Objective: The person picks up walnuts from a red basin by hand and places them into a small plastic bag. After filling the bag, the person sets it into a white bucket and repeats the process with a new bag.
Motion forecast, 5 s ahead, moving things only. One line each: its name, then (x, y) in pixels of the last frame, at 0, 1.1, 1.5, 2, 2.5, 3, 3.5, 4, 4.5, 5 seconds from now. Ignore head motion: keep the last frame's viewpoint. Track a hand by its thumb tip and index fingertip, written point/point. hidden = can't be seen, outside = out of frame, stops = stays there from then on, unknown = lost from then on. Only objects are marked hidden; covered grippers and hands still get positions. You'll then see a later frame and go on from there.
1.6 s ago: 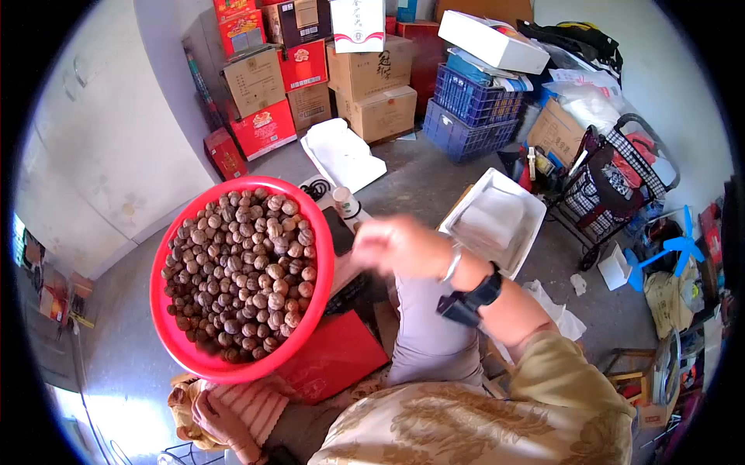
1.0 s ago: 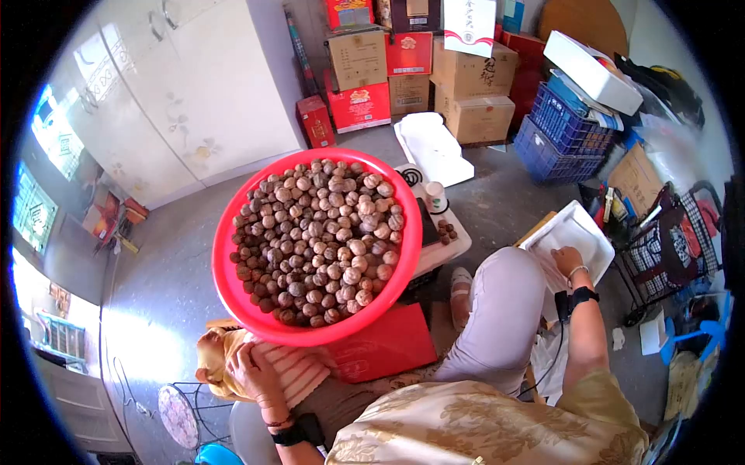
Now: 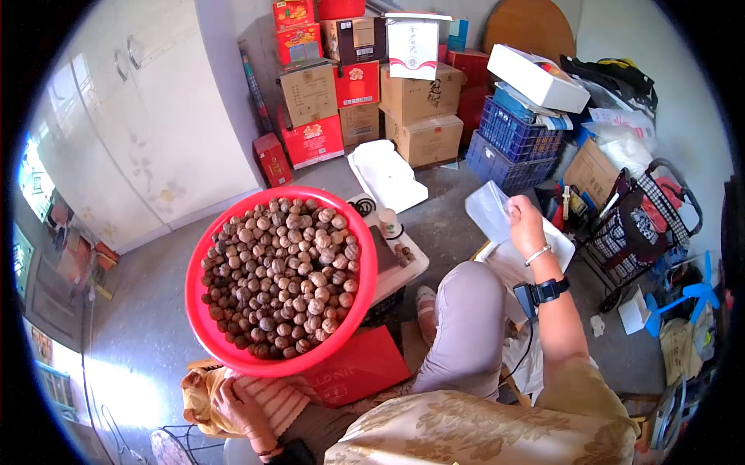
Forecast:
small clear plastic bag: (489, 212) (348, 375) (332, 380) (331, 385) (343, 378) (346, 379) (355, 380) (348, 380) stops
walnut: hidden hidden hidden hidden hidden (272, 340) (332, 375) hidden hidden hidden
left hand: (236, 381)/(233, 378) (339, 375)/(328, 353) (304, 384)/(308, 372) (310, 380)/(315, 371) (289, 357)/(287, 355) (281, 341)/(270, 335) (337, 378)/(329, 365) (330, 380)/(326, 361) (259, 335)/(253, 326) (262, 332)/(253, 330)
right hand: (511, 205)/(510, 202) (348, 368)/(345, 367) (341, 368)/(358, 363) (341, 370)/(359, 371) (342, 359)/(348, 359) stops

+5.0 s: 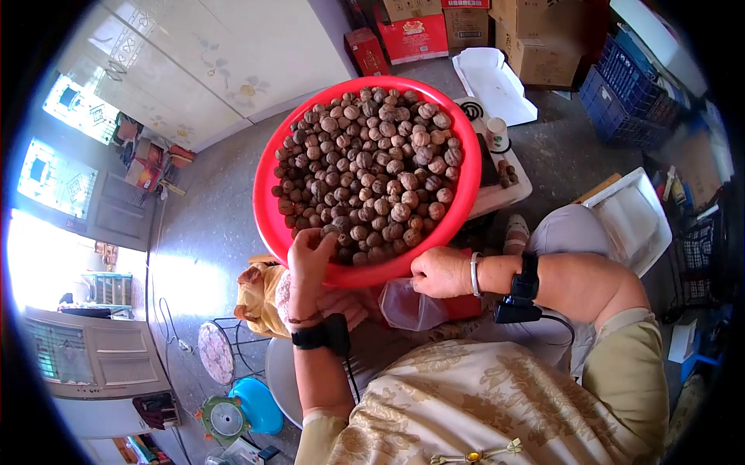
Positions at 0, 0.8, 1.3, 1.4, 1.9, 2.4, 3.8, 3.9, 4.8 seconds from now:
left hand: (332, 235)/(321, 231) (371, 286)/(363, 274) (338, 236)/(331, 218) (341, 230)/(335, 210) (330, 226)/(329, 218) (341, 233)/(340, 220) (386, 303)/(385, 299) (383, 300)/(383, 296) (339, 266)/(334, 259)
right hand: (416, 279)/(423, 279) (416, 280)/(420, 277) (415, 280)/(425, 279) (415, 280)/(425, 280) (415, 281)/(424, 281) (415, 281)/(423, 280) (425, 289)/(432, 289) (425, 293)/(434, 293) (416, 296)/(424, 293)

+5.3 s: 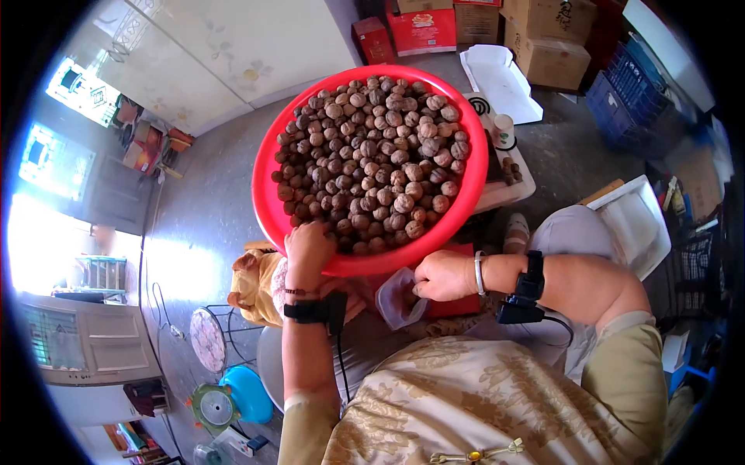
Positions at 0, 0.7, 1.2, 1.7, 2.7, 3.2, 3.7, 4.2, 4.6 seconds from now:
walnut: hidden hidden hidden (352, 225) (375, 253) (376, 245) (376, 245) (376, 245) hidden
left hand: (330, 233)/(323, 229) (385, 296)/(383, 273) (348, 251)/(343, 240) (362, 224)/(347, 215) (369, 258)/(371, 239) (364, 241)/(362, 231) (345, 227)/(340, 213) (343, 221)/(335, 202) (323, 220)/(316, 195)

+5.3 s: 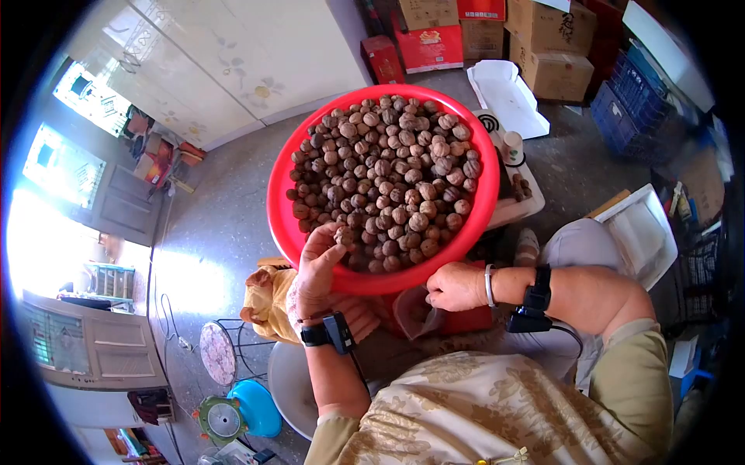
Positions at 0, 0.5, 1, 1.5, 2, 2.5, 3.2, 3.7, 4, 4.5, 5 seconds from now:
walnut: (345, 236) (398, 293) hidden hidden hidden hidden hidden hidden hidden hidden hidden
left hand: (343, 242)/(340, 224) (392, 298)/(394, 276) (387, 259)/(377, 253) (392, 258)/(379, 256) (361, 249)/(354, 224) (358, 252)/(351, 226) (392, 279)/(395, 265) (389, 255)/(379, 249) (391, 260)/(374, 253) (346, 245)/(340, 227) (350, 247)/(348, 229)

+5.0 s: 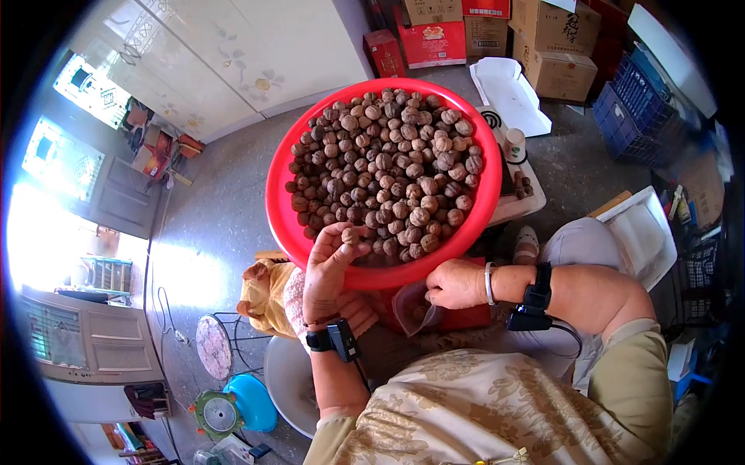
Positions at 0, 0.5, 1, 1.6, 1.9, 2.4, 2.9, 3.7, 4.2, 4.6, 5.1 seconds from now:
walnut: (350, 236) (401, 292) hidden hidden hidden hidden hidden hidden hidden hidden hidden
left hand: (350, 240)/(348, 222) (395, 296)/(400, 272) (378, 246)/(374, 235) (390, 240)/(386, 228) (378, 236)/(376, 215) (379, 241)/(377, 220) (401, 303)/(409, 279) (380, 226)/(380, 202) (365, 220)/(361, 200) (370, 224)/(364, 201) (374, 225)/(370, 209)

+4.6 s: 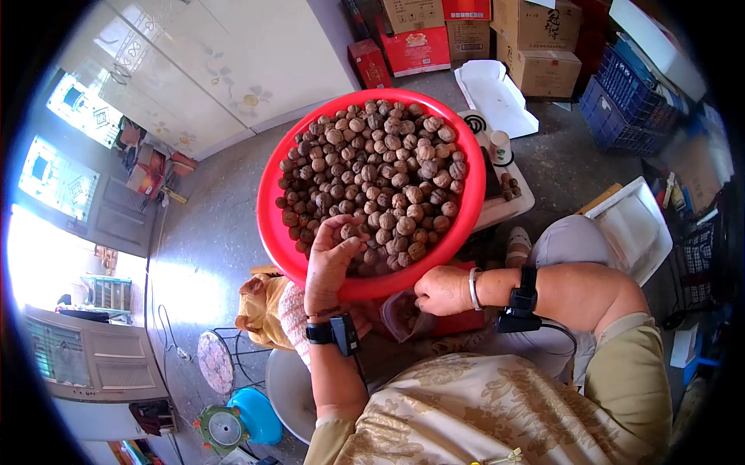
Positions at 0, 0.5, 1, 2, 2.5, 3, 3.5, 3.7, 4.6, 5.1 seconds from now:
walnut: hidden hidden hidden (361, 229) (363, 234) (388, 293) hidden hidden hidden hidden
walnut: hidden hidden hidden hidden hidden hidden hidden hidden (348, 236) (367, 267)
left hand: (356, 236)/(349, 214) (359, 237)/(355, 221) (385, 298)/(389, 278) (363, 238)/(357, 217) (361, 239)/(360, 223) (383, 295)/(385, 278) (348, 243)/(344, 225) (345, 235)/(343, 213) (345, 232)/(351, 229) (367, 267)/(369, 262)

